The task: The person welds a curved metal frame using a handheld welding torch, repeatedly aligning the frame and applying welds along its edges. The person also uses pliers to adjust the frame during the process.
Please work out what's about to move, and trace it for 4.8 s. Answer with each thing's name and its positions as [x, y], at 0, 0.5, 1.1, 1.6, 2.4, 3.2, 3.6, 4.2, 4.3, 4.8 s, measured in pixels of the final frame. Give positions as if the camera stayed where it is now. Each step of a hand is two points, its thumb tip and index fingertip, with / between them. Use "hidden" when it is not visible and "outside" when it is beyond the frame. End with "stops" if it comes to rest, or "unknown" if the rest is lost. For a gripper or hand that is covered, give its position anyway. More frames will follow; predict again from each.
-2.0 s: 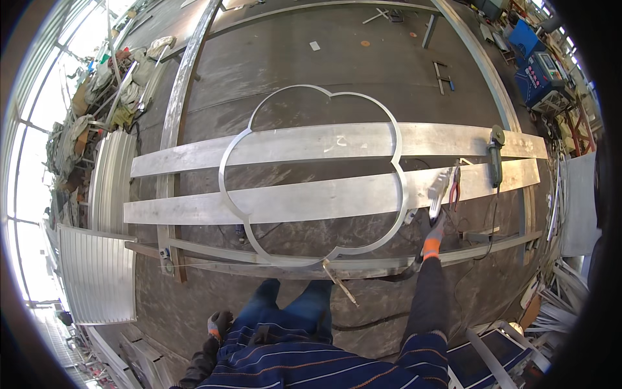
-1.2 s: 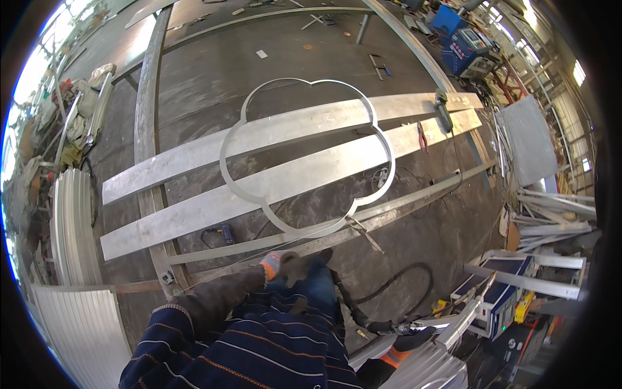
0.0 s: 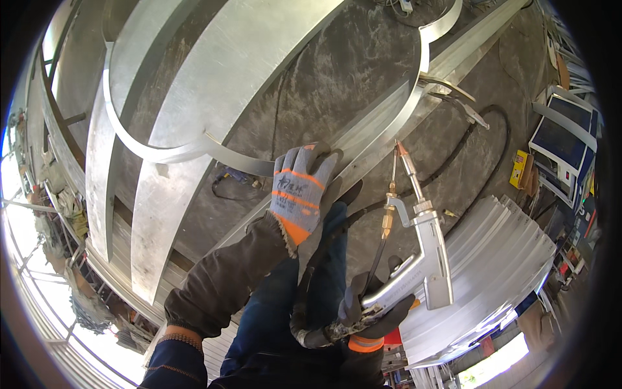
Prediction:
silver handheld welding torch: [428, 261] [431, 267] [422, 255] [426, 253] [434, 281] [426, 265] [420, 267] [412, 261] [412, 261] [404, 261]
flower-shaped curved metal frame: [272, 68] [280, 81] [278, 82] [278, 79] [275, 73] [276, 83] [277, 82] [276, 83] [275, 82] [268, 81]
left hand: [336, 179]/[336, 152] [344, 177]/[354, 153] [342, 174]/[359, 151] [350, 176]/[360, 151] [324, 170]/[324, 148] [332, 188]/[339, 163] [320, 188]/[336, 161] [313, 185]/[333, 158] [313, 184]/[334, 157] [317, 176]/[335, 156]
right hand: [416, 294]/[396, 257] [408, 295]/[388, 264] [419, 293]/[353, 284] [421, 291]/[373, 263] [418, 306]/[363, 296] [411, 299]/[384, 264] [406, 300]/[383, 264] [405, 300]/[359, 272] [407, 298]/[353, 277] [400, 300]/[366, 258]

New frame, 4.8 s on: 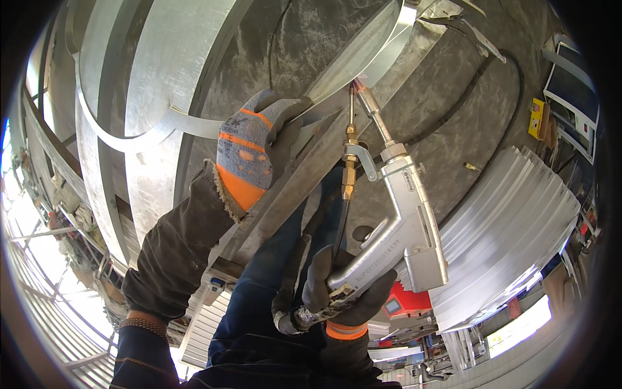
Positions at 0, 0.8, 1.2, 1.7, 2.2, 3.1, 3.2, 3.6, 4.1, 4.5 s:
silver handheld welding torch: [408, 224] [408, 262] [393, 252] [382, 248] [376, 239] [371, 245] [376, 245] [377, 269] [370, 256] [368, 252]
flower-shaped curved metal frame: [241, 49] [215, 39] [216, 44] [230, 58] [233, 59] [213, 43] [216, 41] [215, 46] [215, 51] [223, 66]
left hand: [288, 130]/[304, 104] [276, 133]/[287, 103] [280, 142]/[294, 108] [276, 135]/[291, 106] [269, 127]/[288, 103] [280, 145]/[292, 111] [282, 144]/[295, 108] [275, 141]/[285, 105] [273, 146]/[293, 110] [279, 127]/[291, 103]
right hand: [405, 275]/[360, 223] [398, 306]/[321, 292] [376, 286]/[347, 242] [368, 285]/[327, 242] [372, 284]/[298, 254] [362, 291]/[309, 246] [365, 287]/[305, 245] [363, 313]/[314, 264] [363, 294]/[302, 260] [364, 295]/[300, 255]

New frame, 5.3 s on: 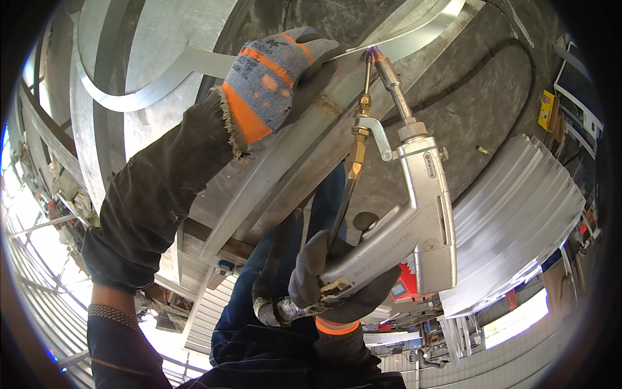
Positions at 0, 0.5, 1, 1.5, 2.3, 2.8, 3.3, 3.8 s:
silver handheld welding torch: [424, 214] [422, 222] [437, 240] [434, 244] [418, 240] [413, 226] [405, 221] [399, 224]
flower-shaped curved metal frame: [267, 24] [265, 12] outside outside outside [259, 11] [262, 24] [261, 20]
left hand: [324, 67]/[334, 49] [316, 75]/[334, 47] [307, 101]/[312, 65] [306, 111]/[323, 73] [297, 98]/[324, 67] [298, 89]/[310, 63] [310, 77]/[318, 60] [311, 76]/[318, 57]
right hand: [412, 260]/[329, 242] [408, 269]/[314, 270] [427, 280]/[347, 259] [424, 289]/[338, 274] [406, 276]/[336, 246] [405, 266]/[320, 255] [397, 265]/[322, 222] [393, 273]/[308, 237]

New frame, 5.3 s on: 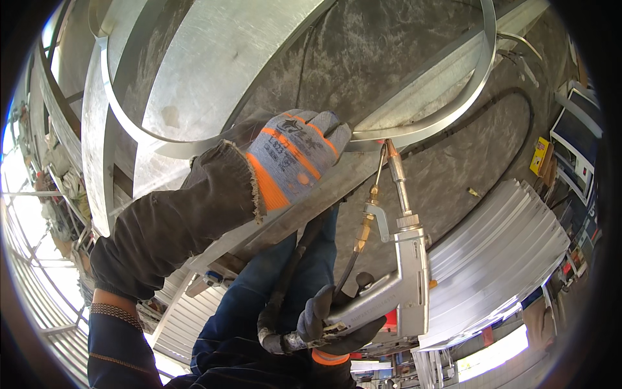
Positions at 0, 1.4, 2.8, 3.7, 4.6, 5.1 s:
silver handheld welding torch: [408, 277] [406, 274] [485, 316] hidden hidden hidden
flower-shaped curved metal frame: [294, 51] [294, 67] outside stops
left hand: [313, 153]/[341, 125] [318, 138]/[338, 117] [273, 264]/[273, 248] [327, 225]/[330, 231] [420, 230]/[417, 227] [451, 247]/[446, 242]
right hand: [392, 309]/[347, 278] [392, 310]/[317, 296] [445, 321]/[442, 312] [469, 284]/[468, 286] [592, 142]/[587, 139] unknown

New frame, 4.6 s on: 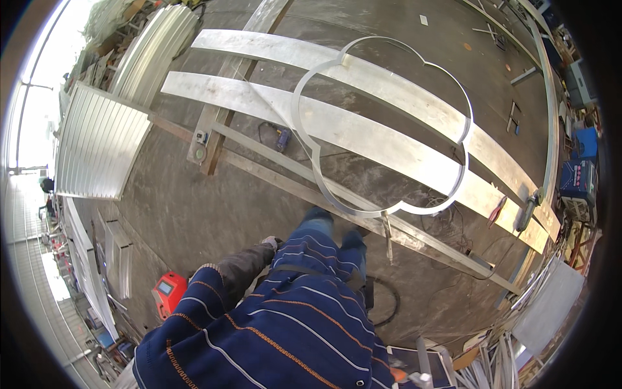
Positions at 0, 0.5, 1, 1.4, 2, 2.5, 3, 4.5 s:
silver handheld welding torch: [422, 374] [523, 263] [480, 180] stops
flower-shaped curved metal frame: [383, 126] [383, 126] [383, 126] [383, 126] [374, 142] [372, 135] [368, 153] [368, 153]
left hand: [284, 246]/[284, 245] [284, 270]/[283, 269] [278, 300]/[278, 298] [266, 268]/[266, 267] [312, 173]/[322, 168] [311, 171]/[315, 169] [306, 167]/[313, 166] [306, 166]/[313, 166]
right hand: [398, 316]/[397, 318] [504, 259]/[507, 260] [470, 191]/[479, 194] [470, 198]/[479, 199] [379, 258]/[394, 247] [383, 253]/[390, 254] [381, 259]/[388, 250] [383, 261]/[388, 255]

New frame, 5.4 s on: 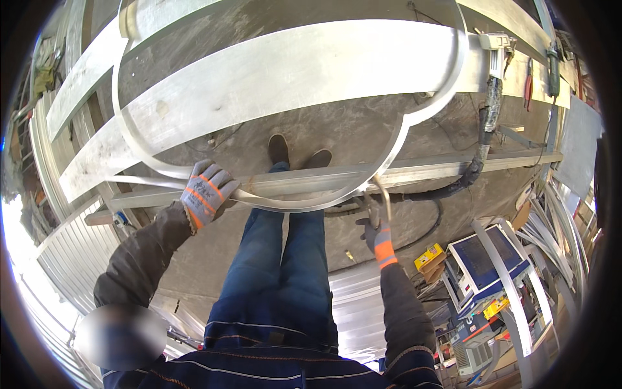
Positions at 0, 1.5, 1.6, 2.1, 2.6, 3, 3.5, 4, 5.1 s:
silver handheld welding torch: [497, 49] [497, 49] [497, 49] [497, 49] [497, 49] [497, 49] [497, 49] [497, 49] [473, 311]
flower-shaped curved metal frame: [284, 83] [274, 68] [272, 71] [267, 90] [269, 93] [267, 93] [265, 85] [264, 73] [253, 83]
metal locking pliers: [381, 199] [351, 205] [353, 206] [359, 205] [360, 208] [361, 207] [352, 206] [359, 206] [359, 206]
left hand: [233, 200]/[239, 184] [269, 194]/[276, 178] [268, 195]/[276, 177] [268, 193]/[277, 177] [271, 197]/[278, 179] [272, 196]/[277, 178] [267, 197]/[275, 177] [258, 196]/[265, 177] [255, 193]/[267, 172]
right hand: [365, 221]/[366, 212] [352, 216]/[358, 202] [353, 216]/[360, 202] [353, 217]/[358, 199] [356, 214]/[360, 201] [353, 220]/[362, 201] [355, 216]/[364, 202] [392, 214]/[404, 194] [448, 326]/[453, 321]

